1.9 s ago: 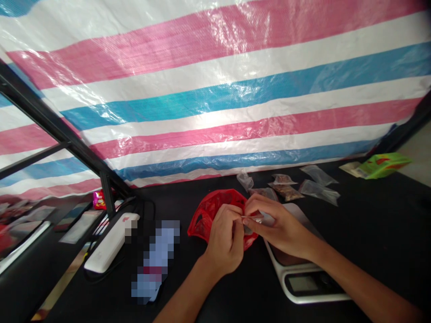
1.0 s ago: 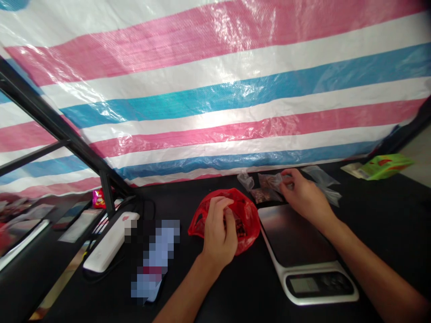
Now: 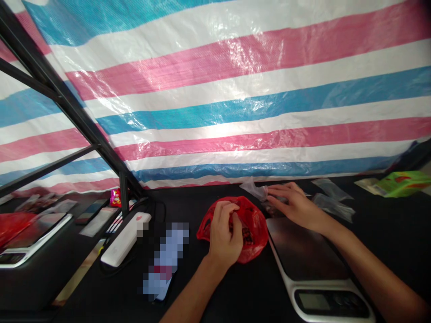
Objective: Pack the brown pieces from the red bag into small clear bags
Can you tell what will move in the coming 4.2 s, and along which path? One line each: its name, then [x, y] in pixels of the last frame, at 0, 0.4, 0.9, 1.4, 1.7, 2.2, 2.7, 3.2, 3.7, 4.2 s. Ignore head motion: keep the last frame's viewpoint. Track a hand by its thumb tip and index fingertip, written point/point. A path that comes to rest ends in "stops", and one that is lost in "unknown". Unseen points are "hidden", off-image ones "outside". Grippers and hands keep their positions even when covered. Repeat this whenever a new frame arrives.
small clear zip bag: [255, 189] [250, 207] [249, 201] [231, 206] [233, 209] [240, 224] [236, 229] [233, 231] [237, 224] [227, 209]
red plastic bag: [236, 228] [236, 228] [236, 228] [236, 228] [236, 228] [239, 225] [237, 221] [235, 220] [240, 218] [246, 222]
small clear scoop cup: hidden hidden hidden hidden hidden hidden [252, 218] [249, 224] [247, 218] [244, 212]
left hand: [234, 214]/[240, 209] [239, 209]/[238, 204] [232, 215]/[232, 201] [231, 212]/[229, 189] [234, 215]/[235, 194] [251, 258]/[247, 205] [236, 245]/[248, 217] [228, 242]/[243, 219] [234, 233]/[246, 214] [235, 219]/[227, 193]
right hand: [267, 198]/[261, 191] [261, 210]/[253, 205] [262, 198]/[259, 202] [253, 220]/[237, 210] [259, 238]/[234, 230] [252, 236]/[243, 229] [260, 222]/[249, 217] [259, 225]/[245, 218] [249, 231]/[242, 224] [250, 218]/[245, 213]

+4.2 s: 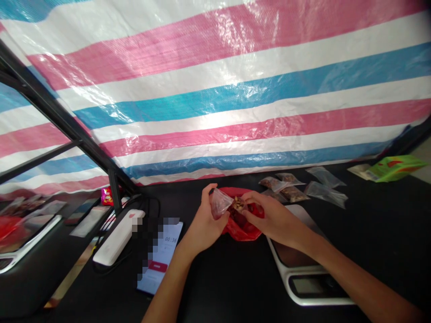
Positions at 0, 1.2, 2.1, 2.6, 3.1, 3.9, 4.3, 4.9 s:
small clear zip bag: [220, 203] [236, 214] [220, 203] [209, 203] [210, 204] [212, 204] [213, 204] [229, 214]
small clear scoop cup: [238, 205] [242, 208] [243, 200] [247, 210] [247, 220] [241, 217] [238, 209] [236, 209]
left hand: [229, 212]/[220, 186] [244, 218]/[241, 198] [225, 204]/[224, 195] [221, 205]/[212, 204] [222, 209]/[221, 203] [226, 212]/[222, 210] [218, 206]/[219, 200] [236, 215]/[235, 212]
right hand: [244, 210]/[240, 205] [247, 211]/[235, 201] [251, 204]/[239, 194] [250, 211]/[242, 206] [253, 225]/[243, 220] [244, 225]/[237, 215] [243, 214]/[239, 206] [245, 212]/[228, 201]

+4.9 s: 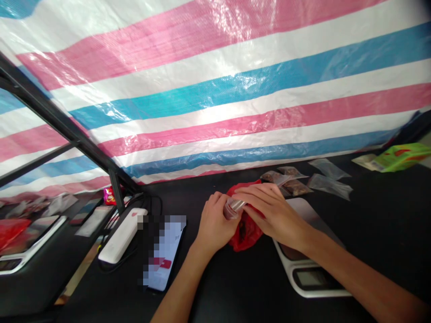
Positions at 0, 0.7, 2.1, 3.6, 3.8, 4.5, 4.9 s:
small clear zip bag: [230, 210] [224, 206] [222, 204] [215, 203] [216, 205] [224, 212] [221, 211]
red plastic bag: [245, 221] [245, 221] [242, 212] [235, 216] [238, 216] [243, 219] [243, 221]
small clear scoop cup: [237, 205] [242, 194] hidden [246, 210] [251, 203] [250, 206] [248, 212]
left hand: [237, 210]/[236, 207] [236, 201]/[230, 204] [227, 207]/[229, 197] [228, 209]/[223, 190] [229, 211]/[227, 195] [238, 213]/[237, 206] [237, 209]/[234, 202]
right hand: [246, 207]/[228, 197] [249, 203]/[241, 191] [259, 198]/[243, 191] [246, 213]/[240, 207] [260, 204]/[248, 200] [259, 207]/[245, 203] [251, 213]/[243, 211]

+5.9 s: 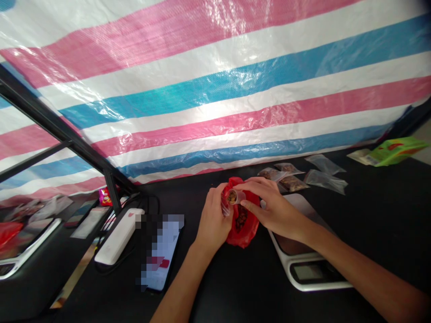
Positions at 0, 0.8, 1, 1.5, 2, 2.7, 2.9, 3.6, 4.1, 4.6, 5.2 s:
small clear zip bag: [226, 205] [230, 209] [227, 207] [207, 201] [229, 232] [227, 225] [226, 217] [229, 216] [228, 213] [226, 215] [200, 199]
red plastic bag: [242, 216] [242, 216] [242, 216] [242, 216] [230, 210] [235, 205] stops
small clear scoop cup: [236, 196] [234, 204] [235, 202] [246, 208] [243, 212] [241, 208] [240, 207] [234, 207] [234, 205] [239, 197] [239, 200]
left hand: [232, 203]/[230, 185] [239, 209]/[233, 188] [235, 206]/[229, 187] [211, 194]/[206, 183] [237, 241]/[235, 225] [232, 222]/[235, 219] [235, 224]/[235, 202] [246, 220]/[234, 188] [247, 217]/[234, 188] [243, 225]/[235, 187] [207, 197]/[202, 183]
right hand: [243, 201]/[232, 190] [242, 210]/[229, 207] [242, 205]/[233, 196] [255, 209]/[240, 209] [250, 210]/[240, 212] [251, 219]/[239, 218] [251, 211]/[237, 208] [239, 214]/[229, 202] [240, 211]/[235, 199] [249, 200]/[240, 196] [245, 203]/[240, 199]

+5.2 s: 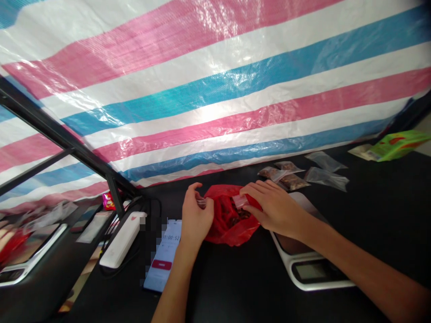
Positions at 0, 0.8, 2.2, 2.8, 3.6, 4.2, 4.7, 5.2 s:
small clear zip bag: [201, 201] [196, 225] [204, 244] [208, 225] [202, 201] [202, 201] [208, 204] [200, 199]
red plastic bag: [230, 215] [231, 224] [228, 209] [226, 204] stops
small clear scoop cup: [240, 201] [240, 211] [242, 200] stops
left hand: [208, 199]/[202, 185] [208, 196]/[212, 187] [230, 227]/[224, 215] [224, 205]/[220, 198] [208, 197]/[205, 183] [202, 200]/[205, 184] [218, 204]/[208, 182] [208, 197]/[193, 177]
right hand: [245, 203]/[241, 200] [247, 211]/[237, 208] [245, 202]/[238, 196] [242, 245]/[230, 252] [230, 232]/[221, 218] [227, 223]/[226, 224] [215, 203]/[211, 204] [221, 232]/[215, 233]

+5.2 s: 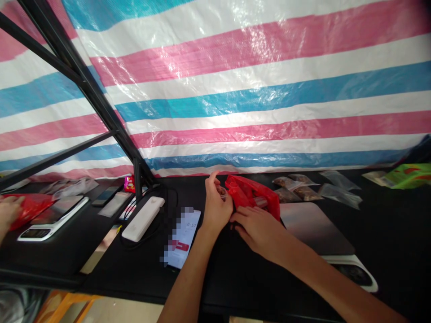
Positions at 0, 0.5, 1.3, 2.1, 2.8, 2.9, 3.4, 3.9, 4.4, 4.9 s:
small clear zip bag: [222, 192] [205, 191] [237, 205] [314, 231] [316, 232] [316, 232] [312, 230] [298, 209] [263, 203] [265, 205]
left hand: [228, 192]/[218, 171] [214, 186]/[199, 176] [245, 203]/[237, 186] [253, 204]/[255, 191] [252, 212]/[257, 212] [251, 209]/[254, 209] [248, 203]/[251, 206] [247, 201]/[250, 206] stops
right hand: [238, 224]/[232, 224] [251, 222]/[246, 227] [244, 201]/[234, 197] [314, 210]/[309, 208] [343, 202]/[329, 206] [344, 202]/[331, 207] [314, 215]/[321, 208] [293, 211]/[289, 199] [267, 206]/[258, 196] [266, 207]/[259, 196]

